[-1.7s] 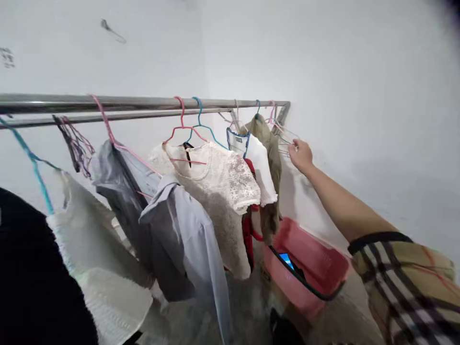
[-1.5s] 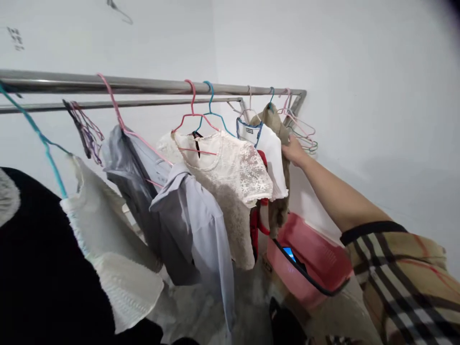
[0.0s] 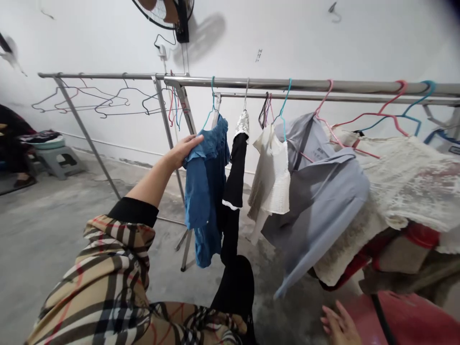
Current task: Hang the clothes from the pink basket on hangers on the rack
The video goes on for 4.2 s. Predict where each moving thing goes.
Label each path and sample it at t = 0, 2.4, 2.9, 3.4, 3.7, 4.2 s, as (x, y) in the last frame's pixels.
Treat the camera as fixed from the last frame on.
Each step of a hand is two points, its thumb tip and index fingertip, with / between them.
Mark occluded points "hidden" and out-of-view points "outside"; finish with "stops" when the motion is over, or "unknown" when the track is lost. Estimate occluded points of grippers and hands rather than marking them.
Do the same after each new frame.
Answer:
blue blouse: (206, 187) hidden outside outside stops

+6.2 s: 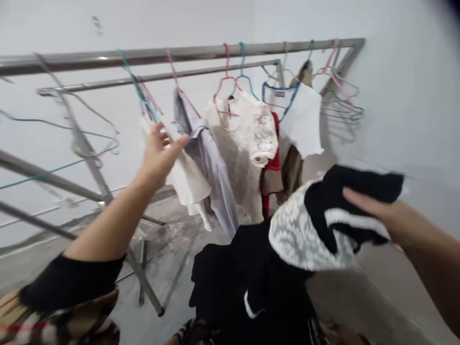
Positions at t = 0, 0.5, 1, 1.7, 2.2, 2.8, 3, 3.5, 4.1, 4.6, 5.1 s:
black top with white lace: (302, 244) (374, 128) (340, 179) (310, 224) stops
white knit top: (183, 177) (181, 179) (178, 182) (177, 200) (177, 199) (164, 194) (162, 199) (164, 200) (163, 188) (159, 189) (156, 195)
right hand: (333, 188)/(325, 185) outside/(432, 51) unknown

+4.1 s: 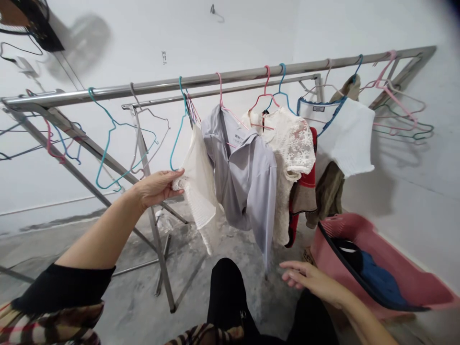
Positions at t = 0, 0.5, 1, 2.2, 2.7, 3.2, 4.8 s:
white knit top: (201, 187) (198, 188) (195, 192) (265, 315) (448, 214) (384, 266) (384, 266)
lavender-gray jacket: (244, 174) (244, 174) (244, 174) (244, 174) (241, 183) (238, 191) hidden
cream lace blouse: (287, 149) (287, 149) (287, 149) (287, 149) (287, 149) (287, 149) (277, 172)
left hand: (188, 172)/(185, 177) (187, 169)/(180, 179) (182, 174)/(171, 182) (322, 296)/(304, 270) unknown

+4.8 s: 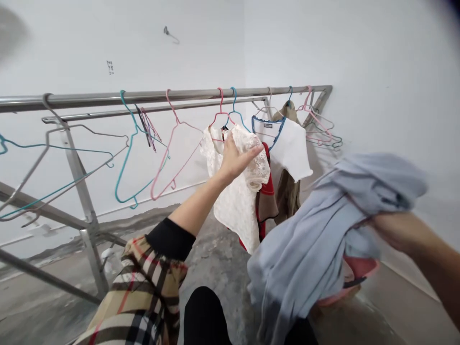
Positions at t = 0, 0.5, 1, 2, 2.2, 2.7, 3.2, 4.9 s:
cream lace blouse: (239, 187) (238, 183) (231, 188) (228, 188) (231, 197) (230, 192) (213, 191) (211, 199)
left hand: (264, 146)/(237, 130) (258, 141)/(245, 139) (236, 156)/(237, 151) (231, 159)/(229, 154) (228, 151)/(223, 144) (215, 138)/(203, 138) (206, 147)/(194, 139) (198, 140)/(200, 137)

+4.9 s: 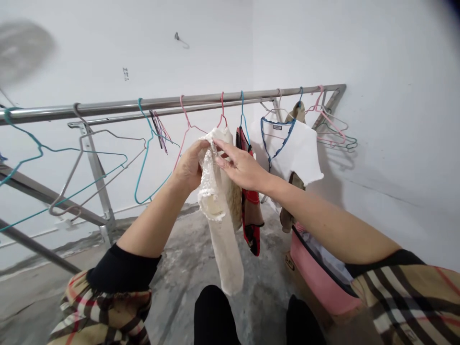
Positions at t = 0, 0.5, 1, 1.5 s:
cream lace blouse: (221, 201) (218, 201) (206, 193) (205, 191)
left hand: (210, 144)/(212, 141) (207, 145)/(205, 144) (204, 140)/(201, 142) (201, 152)/(201, 143)
right hand: (217, 160)/(207, 140) (211, 155)/(206, 151) (207, 158)/(207, 163) (204, 163)/(201, 166)

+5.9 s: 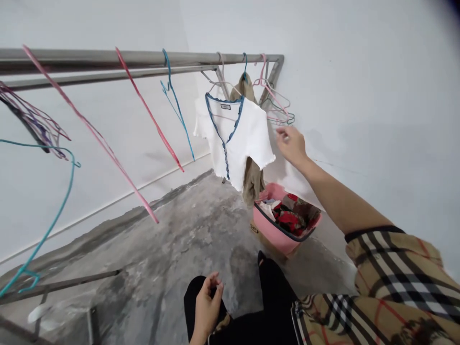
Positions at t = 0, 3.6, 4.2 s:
olive khaki shirt: (252, 177) (246, 145) hidden
right hand: (276, 134)/(273, 131) (260, 116)/(259, 114) unknown

